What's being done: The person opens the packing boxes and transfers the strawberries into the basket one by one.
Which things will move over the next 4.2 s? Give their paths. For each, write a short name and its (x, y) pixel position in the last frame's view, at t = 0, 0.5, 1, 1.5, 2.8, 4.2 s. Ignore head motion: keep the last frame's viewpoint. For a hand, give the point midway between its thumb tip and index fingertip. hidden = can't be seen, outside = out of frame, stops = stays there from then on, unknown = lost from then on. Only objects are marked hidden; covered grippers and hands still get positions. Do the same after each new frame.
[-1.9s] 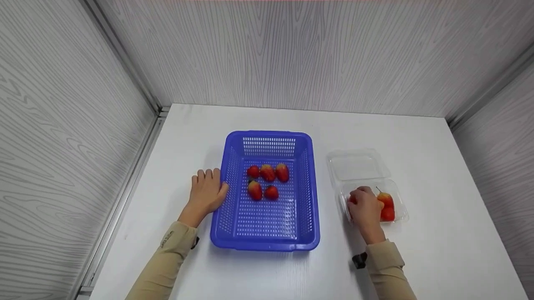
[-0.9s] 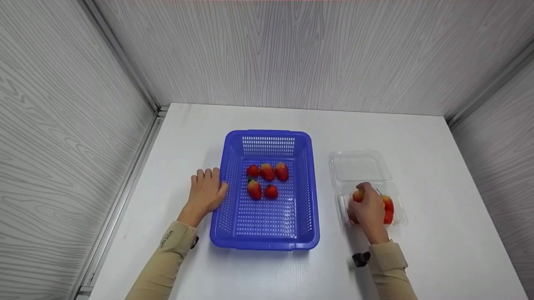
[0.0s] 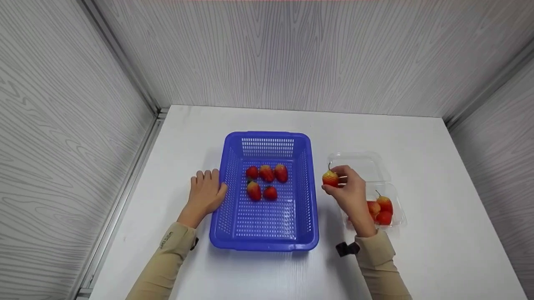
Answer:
red and yellow strawberry: (330, 178) (297, 177) (290, 182) (284, 191) hidden (284, 194)
right hand: (324, 174) (292, 175) (284, 180) (282, 183) (278, 183) (367, 193)

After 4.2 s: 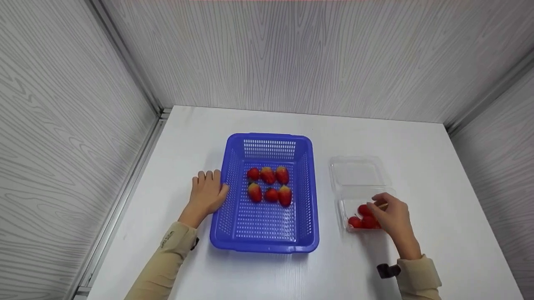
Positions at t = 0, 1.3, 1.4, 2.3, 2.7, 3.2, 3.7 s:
red and yellow strawberry: (366, 210) (358, 204) (357, 204) (355, 201) (348, 190) (312, 185) (272, 193)
right hand: (367, 197) (346, 198) (345, 197) (350, 194) (346, 186) (310, 182) (272, 189)

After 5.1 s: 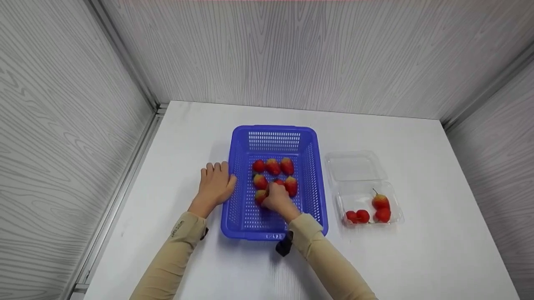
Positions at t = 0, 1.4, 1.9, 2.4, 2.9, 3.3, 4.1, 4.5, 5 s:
red and yellow strawberry with long stem: (380, 202) (380, 202) (380, 202) (380, 202) (375, 201) (371, 202) (372, 198) (373, 191) (357, 183)
right hand: (259, 191) (289, 172) (363, 177) (380, 189) (368, 195) (364, 196) (365, 191) (367, 183) (349, 176)

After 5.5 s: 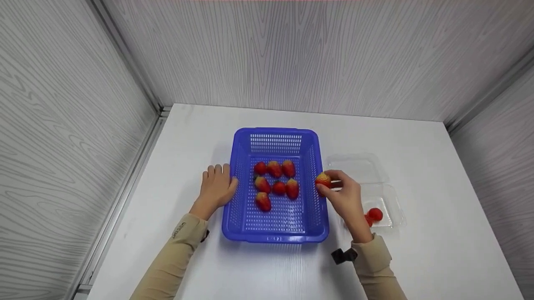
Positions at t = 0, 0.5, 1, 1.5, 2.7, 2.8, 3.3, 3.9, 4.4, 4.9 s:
red and yellow strawberry with long stem: (323, 182) (294, 187) (282, 197) (279, 199) stops
right hand: (318, 176) (291, 183) (279, 192) (277, 194) (282, 181) (286, 178) (342, 171) (373, 201) (368, 204) (367, 199)

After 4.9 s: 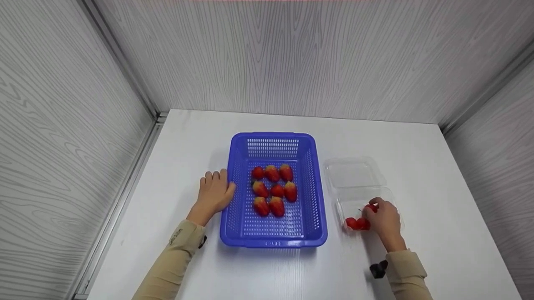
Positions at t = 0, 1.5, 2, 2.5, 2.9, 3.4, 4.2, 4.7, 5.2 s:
small round red strawberry: (370, 209) (367, 201) (346, 193) (312, 195) (298, 196) (293, 204) (290, 205) stops
right hand: (365, 202) (361, 195) (340, 187) (305, 189) (292, 192) (290, 196) (285, 200) (288, 202) (327, 186)

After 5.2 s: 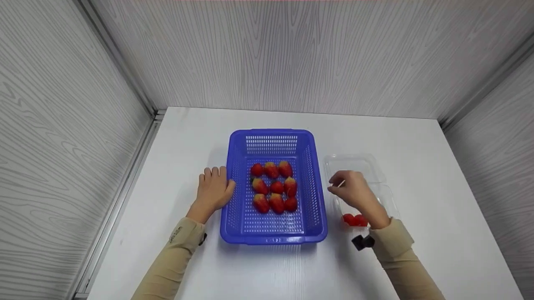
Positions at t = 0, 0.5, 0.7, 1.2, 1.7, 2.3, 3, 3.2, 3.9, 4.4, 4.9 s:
small round red strawberry: (348, 218) (348, 218) (348, 218) (349, 214) (347, 214) (349, 201) (322, 196) (311, 197) (267, 209) (262, 222) (260, 222)
right hand: (326, 182) (344, 209) (343, 213) (342, 215) (341, 210) (343, 195) (318, 190) (305, 190) (260, 204) (255, 217) (253, 217)

